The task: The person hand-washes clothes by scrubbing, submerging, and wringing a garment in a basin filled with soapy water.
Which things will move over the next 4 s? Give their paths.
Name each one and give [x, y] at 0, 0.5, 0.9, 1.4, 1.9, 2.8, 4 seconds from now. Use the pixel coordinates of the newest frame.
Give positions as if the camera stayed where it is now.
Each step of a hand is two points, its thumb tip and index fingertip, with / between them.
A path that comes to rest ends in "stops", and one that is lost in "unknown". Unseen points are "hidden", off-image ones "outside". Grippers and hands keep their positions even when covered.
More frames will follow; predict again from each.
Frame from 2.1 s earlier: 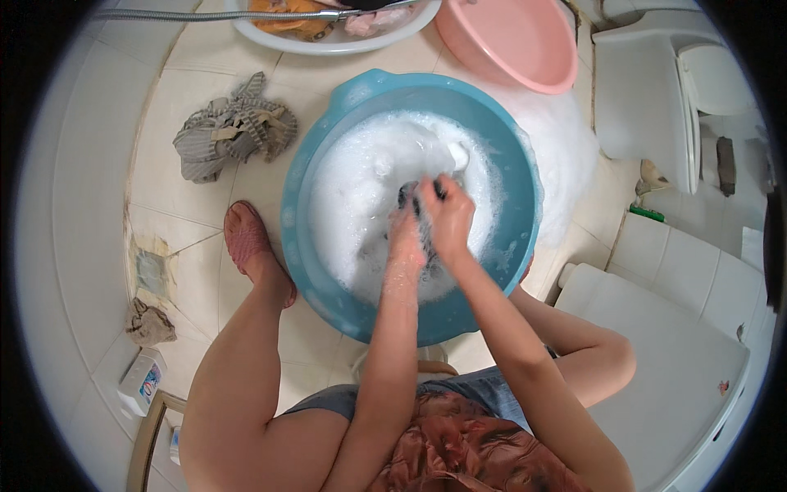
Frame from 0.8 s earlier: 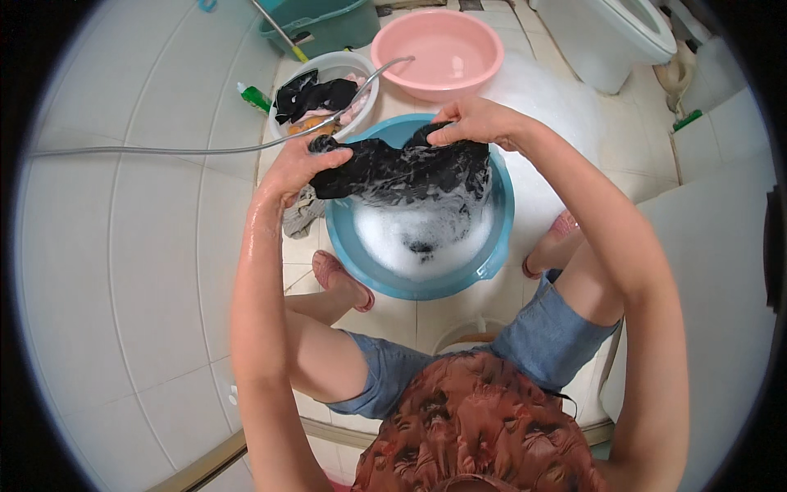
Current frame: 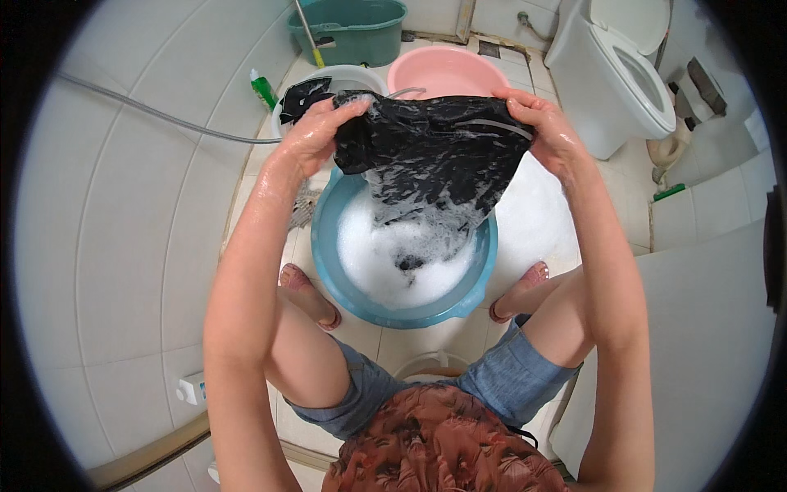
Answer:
wet black garment: [433, 154] [430, 168] [383, 160] [412, 196] [430, 222] [458, 174] [418, 246]
left hand: [372, 104]/[375, 107] [443, 133]/[434, 130] [317, 70]/[349, 74] [377, 148]/[401, 155] [400, 159]/[419, 164] [435, 192]/[434, 190] [403, 234]/[387, 221]
right hand: [507, 100]/[491, 93] [437, 150]/[427, 124] [441, 204]/[438, 187] [383, 220]/[387, 195] [398, 180]/[409, 182] [473, 124]/[458, 126] [417, 241]/[422, 219]

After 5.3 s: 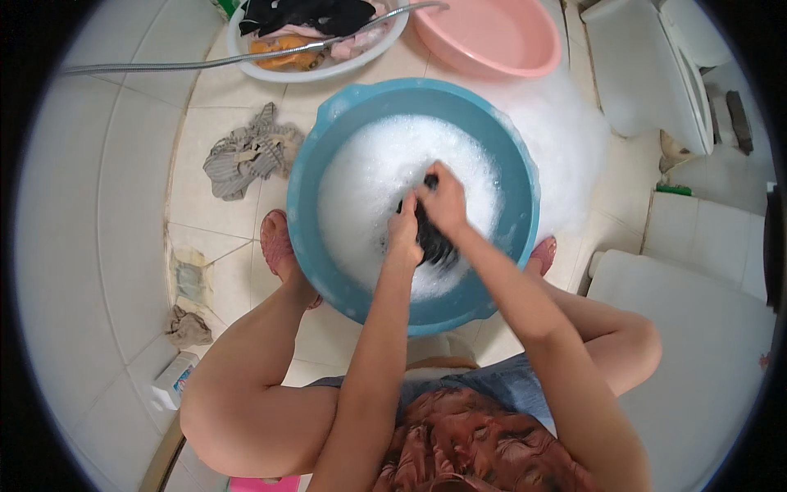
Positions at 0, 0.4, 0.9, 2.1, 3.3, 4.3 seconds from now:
wet black garment: [429, 231] [419, 244] [419, 240] [407, 203] [408, 192] [413, 208]
left hand: [404, 189]/[414, 199] [382, 198]/[371, 196] [397, 204]/[411, 214] [361, 175]/[369, 175] [404, 194]/[410, 201] [408, 201]/[418, 199]
right hand: [419, 190]/[423, 178] [433, 226]/[423, 222] [420, 205]/[426, 197] [458, 216]/[452, 201] [395, 205]/[405, 202] [405, 201]/[412, 208]

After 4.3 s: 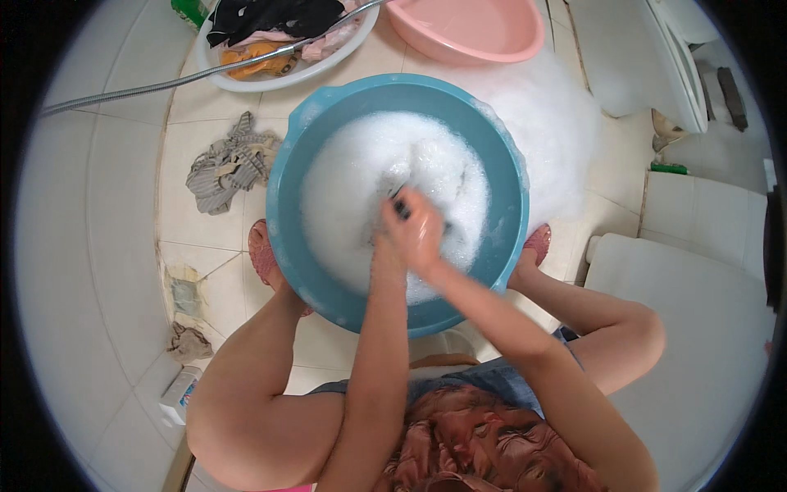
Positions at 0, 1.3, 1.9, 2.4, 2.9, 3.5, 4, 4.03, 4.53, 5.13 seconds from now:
wet black garment: [401, 207] [400, 218] [429, 215] [448, 244] [401, 227] [470, 242] [486, 244] [477, 235] [458, 241] [404, 201]
left hand: [395, 199]/[406, 195] [402, 206]/[412, 207] [394, 189]/[399, 202] [406, 200]/[415, 206] [387, 177]/[404, 194] [493, 209]/[477, 192] [425, 230]/[413, 210] [418, 220]/[408, 201] [390, 209]/[383, 214] [389, 205]/[399, 191]
right hand: [391, 201]/[398, 207] [388, 232]/[394, 223] [435, 180]/[448, 178] [427, 208]/[430, 193] [404, 226]/[420, 239] [484, 218]/[481, 215] [551, 235]/[537, 221] [534, 232]/[526, 219] [438, 217]/[439, 209] [398, 216]/[406, 212]

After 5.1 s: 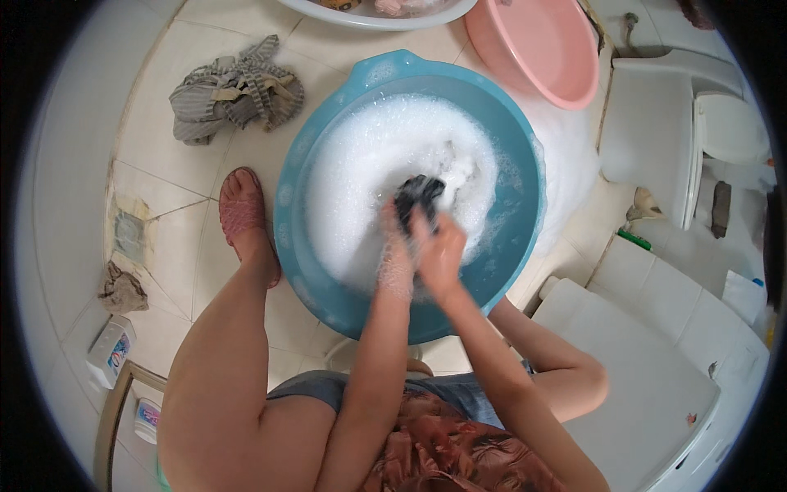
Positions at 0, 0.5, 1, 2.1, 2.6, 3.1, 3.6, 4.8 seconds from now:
wet black garment: [418, 199] [428, 249] [451, 238] [424, 224] [483, 215] [503, 254] [435, 228] [422, 238]
left hand: [400, 198]/[409, 184] [384, 200]/[376, 206] [432, 188]/[439, 190] [417, 197]/[435, 195] [390, 159]/[381, 149] [413, 193]/[392, 199] [439, 212]/[437, 193] [406, 217]/[422, 209]
right hand: [414, 215]/[419, 213] [417, 212]/[421, 199] [442, 192]/[451, 195] [425, 225]/[435, 215] [433, 239]/[433, 205] [541, 289]/[536, 259] [443, 291]/[448, 254] [425, 264]/[443, 246]

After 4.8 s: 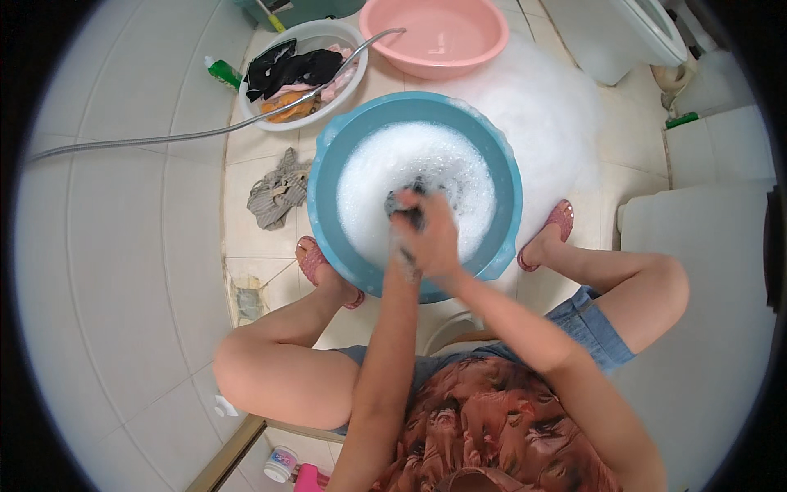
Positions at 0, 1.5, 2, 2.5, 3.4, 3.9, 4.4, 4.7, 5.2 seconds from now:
wet black garment: [413, 212] [445, 174] [446, 161] [410, 146] [440, 129] [445, 141] [449, 162] [445, 150] [390, 136]
left hand: [407, 207]/[420, 197] [403, 180]/[385, 183] [433, 151]/[421, 127] [336, 88]/[349, 88] [367, 173]/[352, 149] [408, 148]/[392, 126] [450, 132]/[427, 97] [470, 107]/[449, 90] [290, 42]/[305, 40]
right hand: [405, 221]/[409, 203] [459, 186]/[438, 159] [450, 129]/[434, 130] [496, 141]/[490, 129] [513, 85]/[496, 71] [508, 124]/[483, 105] [474, 91]/[447, 113] [480, 72]/[456, 75] [480, 187]/[417, 190]

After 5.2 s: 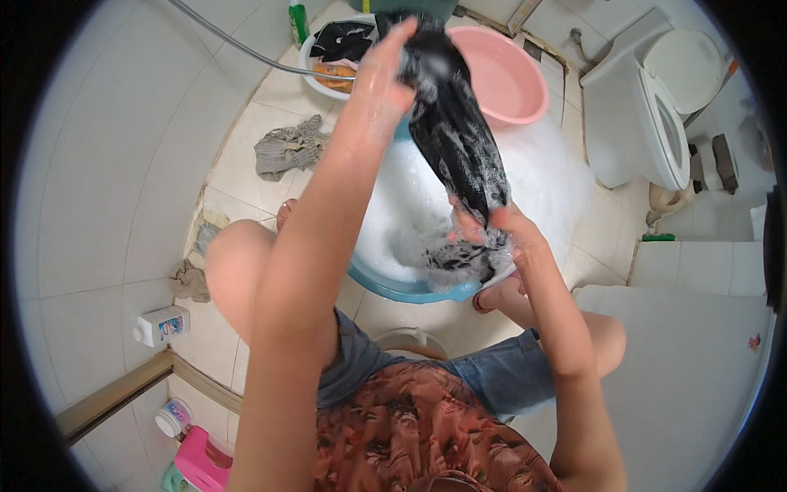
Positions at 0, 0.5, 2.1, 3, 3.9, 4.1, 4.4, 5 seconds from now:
wet black garment: [455, 141] [415, 198] [432, 241] [421, 216] [414, 230] [420, 212] [440, 217] [413, 180]
left hand: [420, 32]/[429, 38] [382, 210]/[359, 197] [399, 205]/[382, 204] [403, 177]/[405, 179] [402, 193]/[424, 201] [418, 215]/[409, 200] [412, 207]/[405, 208] [370, 122]/[371, 126]
right hand: [509, 205]/[448, 192] [417, 228]/[414, 206] [445, 230]/[445, 225] [436, 213]/[426, 225] [386, 259]/[392, 245] [417, 197]/[428, 204] [463, 193]/[460, 197] [461, 235]/[457, 217]

